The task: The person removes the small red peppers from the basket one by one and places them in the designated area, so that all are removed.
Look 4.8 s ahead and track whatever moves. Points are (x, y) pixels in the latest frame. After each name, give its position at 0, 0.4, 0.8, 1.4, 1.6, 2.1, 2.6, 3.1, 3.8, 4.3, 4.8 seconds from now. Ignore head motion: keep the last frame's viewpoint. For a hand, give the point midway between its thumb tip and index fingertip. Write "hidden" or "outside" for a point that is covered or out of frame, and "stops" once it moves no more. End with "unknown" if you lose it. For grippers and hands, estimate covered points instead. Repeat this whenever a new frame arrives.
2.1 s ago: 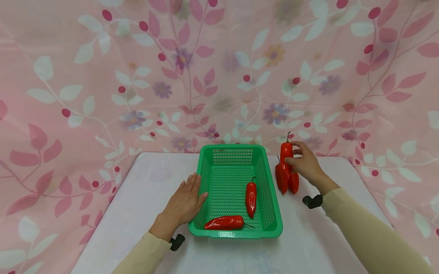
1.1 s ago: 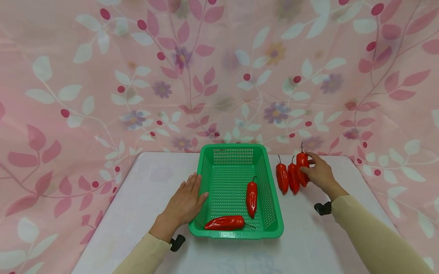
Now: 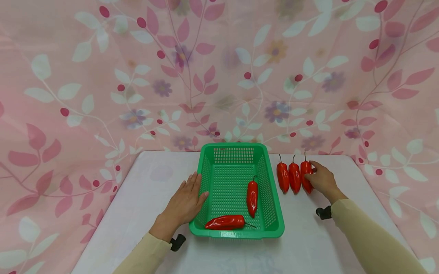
red pepper: (252, 198) (252, 198) (252, 198) (252, 198) (252, 198) (252, 198) (252, 198) (252, 198) (251, 210) (247, 199) (242, 195)
right hand: (308, 170) (308, 171) (308, 173) (312, 169) (309, 167) (290, 161) (257, 162) (235, 170) (235, 180) (235, 178) (238, 184)

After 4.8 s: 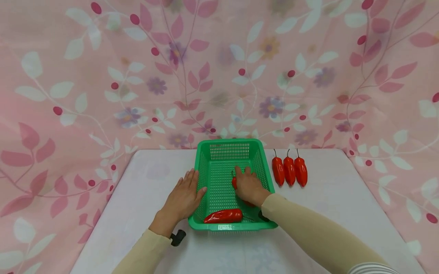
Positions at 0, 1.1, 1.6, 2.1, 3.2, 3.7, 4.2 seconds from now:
red pepper: (239, 190) (236, 186) (236, 172) (237, 166) (236, 160) (235, 160) (238, 161)
right hand: (235, 179) (232, 180) (234, 167) (234, 162) (234, 155) (234, 153) (238, 153)

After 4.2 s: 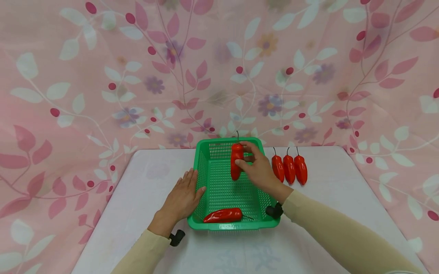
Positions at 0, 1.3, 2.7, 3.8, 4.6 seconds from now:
red pepper: (237, 161) (272, 155) (313, 163) (312, 171) (312, 172)
right hand: (237, 152) (275, 144) (315, 153) (314, 162) (314, 163)

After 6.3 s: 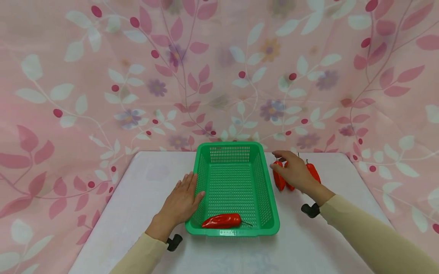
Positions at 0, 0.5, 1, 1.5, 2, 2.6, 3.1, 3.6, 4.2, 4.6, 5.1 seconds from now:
red pepper: (223, 221) (223, 221) (223, 221) (220, 221) (218, 213) (218, 205) (220, 194) (217, 189) (208, 192) (208, 192) (211, 178)
right hand: (272, 159) (226, 176) (213, 205) (216, 219) (217, 208) (221, 200) (221, 193) (214, 188) (205, 192) (200, 192) (207, 179)

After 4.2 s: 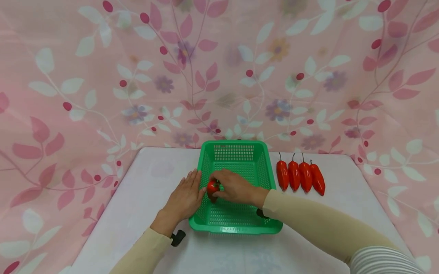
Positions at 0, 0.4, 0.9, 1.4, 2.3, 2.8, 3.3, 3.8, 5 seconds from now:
red pepper: (213, 190) (212, 189) (216, 176) (223, 166) (242, 163) (252, 158) (268, 153) (289, 152) (328, 166)
right hand: (209, 189) (205, 189) (211, 176) (220, 166) (240, 153) (252, 148) (269, 143) (292, 142) (331, 158)

